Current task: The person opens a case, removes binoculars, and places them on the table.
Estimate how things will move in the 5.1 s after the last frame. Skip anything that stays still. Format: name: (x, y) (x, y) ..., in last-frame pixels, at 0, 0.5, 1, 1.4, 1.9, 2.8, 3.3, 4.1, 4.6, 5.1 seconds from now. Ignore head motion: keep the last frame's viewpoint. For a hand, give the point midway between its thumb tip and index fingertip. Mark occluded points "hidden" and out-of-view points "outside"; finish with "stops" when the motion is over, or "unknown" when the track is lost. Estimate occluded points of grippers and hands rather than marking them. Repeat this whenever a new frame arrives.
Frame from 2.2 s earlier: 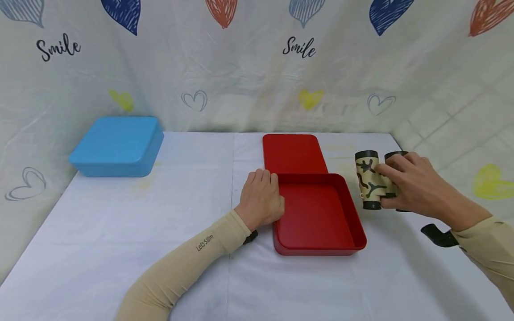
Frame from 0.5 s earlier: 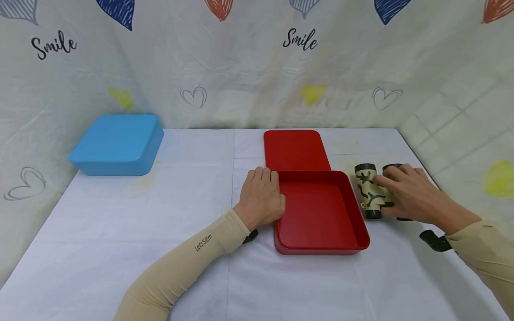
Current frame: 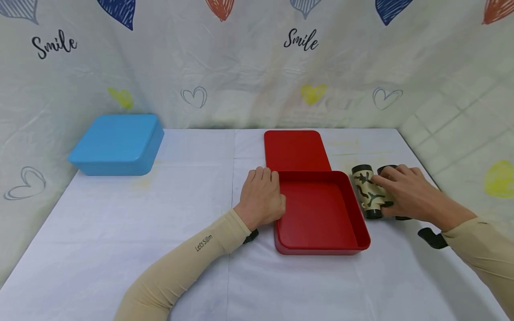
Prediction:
left hand: (280, 191) (280, 191) (280, 192) (279, 192) (282, 189) (255, 169) (239, 163) (192, 153) (154, 146) (126, 145)
right hand: (383, 196) (382, 195) (383, 197) (389, 196) (386, 178) (339, 153) (330, 148) (291, 141) (258, 140) (228, 146)

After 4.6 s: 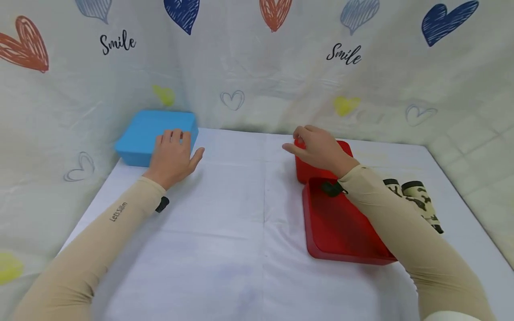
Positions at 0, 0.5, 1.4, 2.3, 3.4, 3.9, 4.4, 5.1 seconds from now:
blue case base: (150, 152) (150, 152) (150, 152) (159, 153) (165, 159) (171, 164) (176, 168) (183, 176)
blue case lid: (157, 133) (157, 133) (157, 133) (159, 134) (165, 139) (171, 144) (176, 147) (183, 154)
left hand: (200, 143) (172, 141) (148, 143) (136, 145) (144, 151) (149, 157) (153, 161) (158, 168)
right hand: (297, 145) (267, 149) (230, 147) (199, 150) (197, 152) (203, 158) (208, 163) (215, 172)

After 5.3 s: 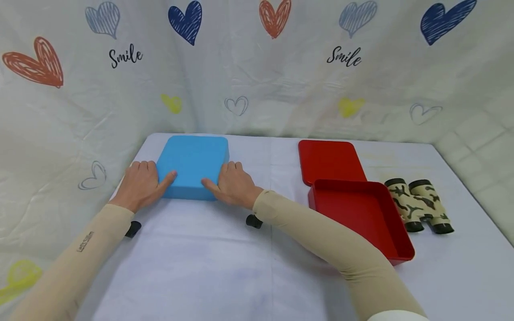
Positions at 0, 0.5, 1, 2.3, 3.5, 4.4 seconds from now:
blue case base: (192, 183) (197, 189) (200, 196) (205, 214) (208, 230) (206, 229)
blue case lid: (192, 161) (197, 167) (200, 174) (206, 192) (209, 208) (207, 207)
left hand: (167, 176) (172, 185) (174, 192) (177, 214) (179, 228) (184, 181)
right hand: (223, 179) (229, 188) (233, 196) (241, 218) (246, 236) (244, 203)

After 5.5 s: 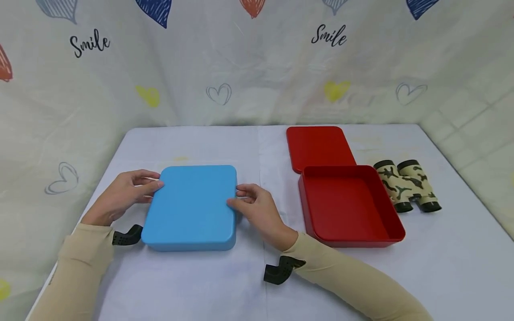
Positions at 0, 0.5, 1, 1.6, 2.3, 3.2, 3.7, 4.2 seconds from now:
left hand: (168, 180) (168, 182) (170, 183) (170, 183) (172, 186) (171, 187) (171, 186) (169, 192)

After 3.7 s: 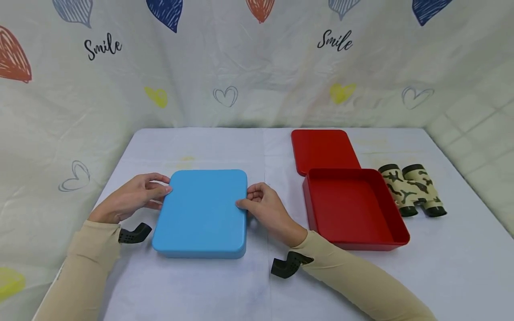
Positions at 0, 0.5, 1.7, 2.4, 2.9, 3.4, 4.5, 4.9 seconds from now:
blue case lid: (202, 210) (201, 211) (201, 210) (200, 210) (199, 202) (200, 188) (205, 172) (208, 165)
left hand: (178, 186) (176, 192) (173, 193) (171, 191) (168, 183) (166, 170) (171, 156) (175, 151)
right hand: (248, 196) (248, 199) (249, 200) (248, 199) (248, 191) (250, 178) (253, 160) (254, 153)

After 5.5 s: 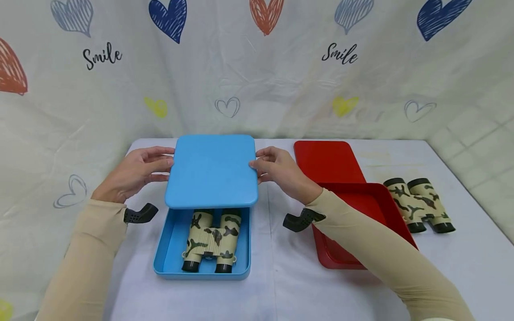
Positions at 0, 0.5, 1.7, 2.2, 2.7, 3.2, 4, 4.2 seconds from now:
blue case lid: (213, 170) (215, 163) (214, 152) (216, 149) (216, 152) (218, 156) (223, 163) (222, 164)
left hand: (180, 156) (182, 150) (187, 139) (189, 140) (191, 143) (193, 149) (198, 157) (199, 157)
right hand: (259, 159) (259, 152) (257, 143) (256, 142) (255, 146) (256, 150) (258, 156) (258, 157)

